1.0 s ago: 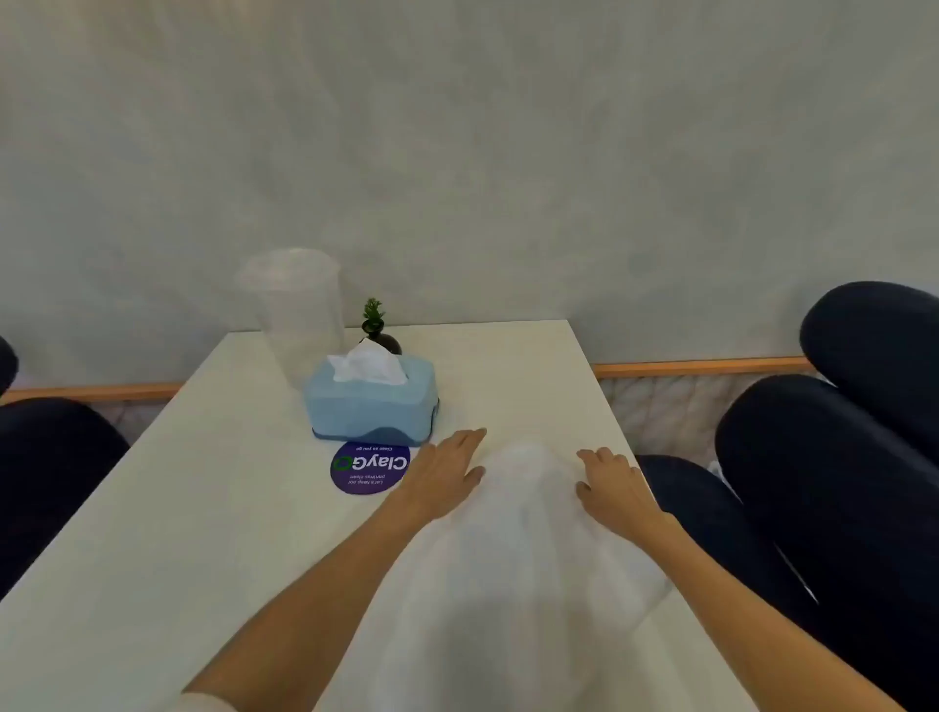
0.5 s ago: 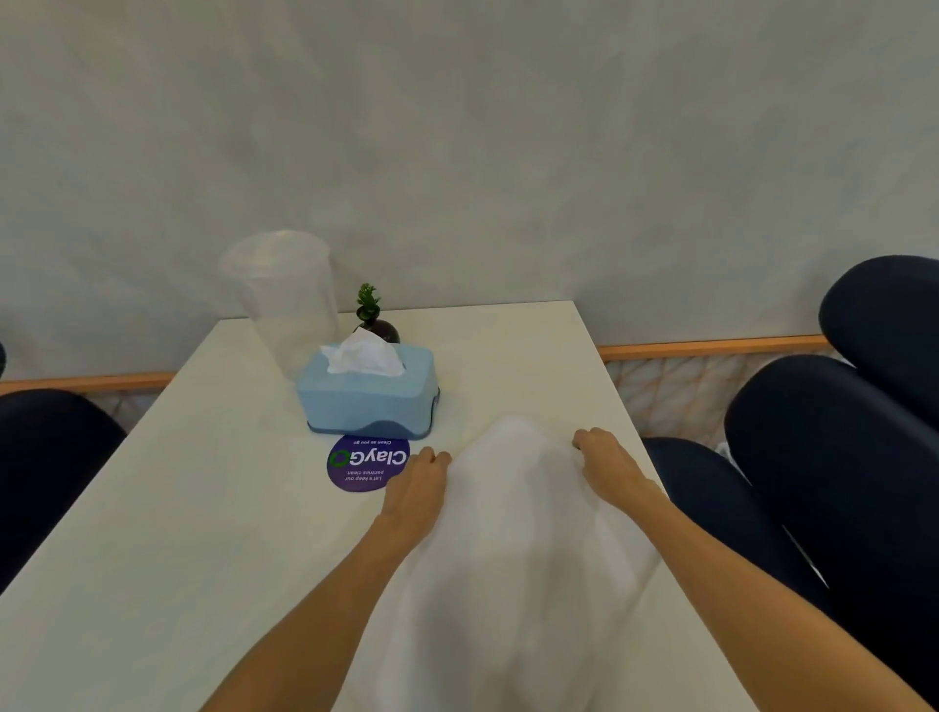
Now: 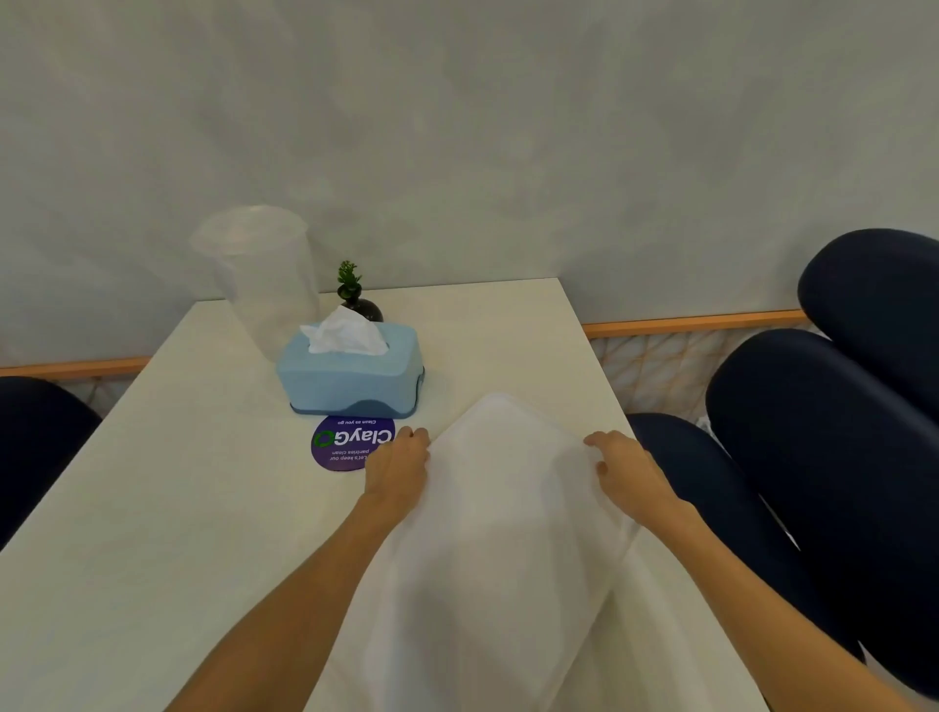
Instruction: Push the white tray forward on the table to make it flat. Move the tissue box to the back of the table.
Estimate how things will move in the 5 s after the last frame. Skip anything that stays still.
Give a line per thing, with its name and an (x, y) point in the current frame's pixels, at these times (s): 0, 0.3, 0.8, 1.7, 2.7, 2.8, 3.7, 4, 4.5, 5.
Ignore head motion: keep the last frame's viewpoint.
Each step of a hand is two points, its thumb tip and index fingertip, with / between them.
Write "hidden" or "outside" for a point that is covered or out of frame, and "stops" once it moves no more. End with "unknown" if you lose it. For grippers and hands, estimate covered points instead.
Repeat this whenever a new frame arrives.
white rectangular tray: (484, 543) (479, 548) (475, 562) (534, 502) (550, 485) stops
light blue tissue box: (352, 368) (352, 368) (352, 368) (352, 368) (352, 368) (352, 368) (350, 363) (363, 324) (485, 303) (498, 287)
left hand: (425, 443)/(420, 440) (415, 458)/(405, 455) (389, 483)/(378, 482) (427, 485)/(423, 491) (366, 435)/(362, 440) (336, 424)/(334, 432) (285, 349)/(298, 363) (302, 332)/(302, 328) (442, 295)/(436, 306) (464, 270)/(457, 297)
right hand: (606, 457)/(589, 437) (618, 496)/(616, 470) (614, 547)/(625, 506) (635, 465)/(628, 464) (551, 397)/(546, 387) (509, 395)/(506, 387) (385, 349)/(394, 358) (412, 316)/(423, 303) (522, 287)/(525, 290) (533, 264)/(538, 277)

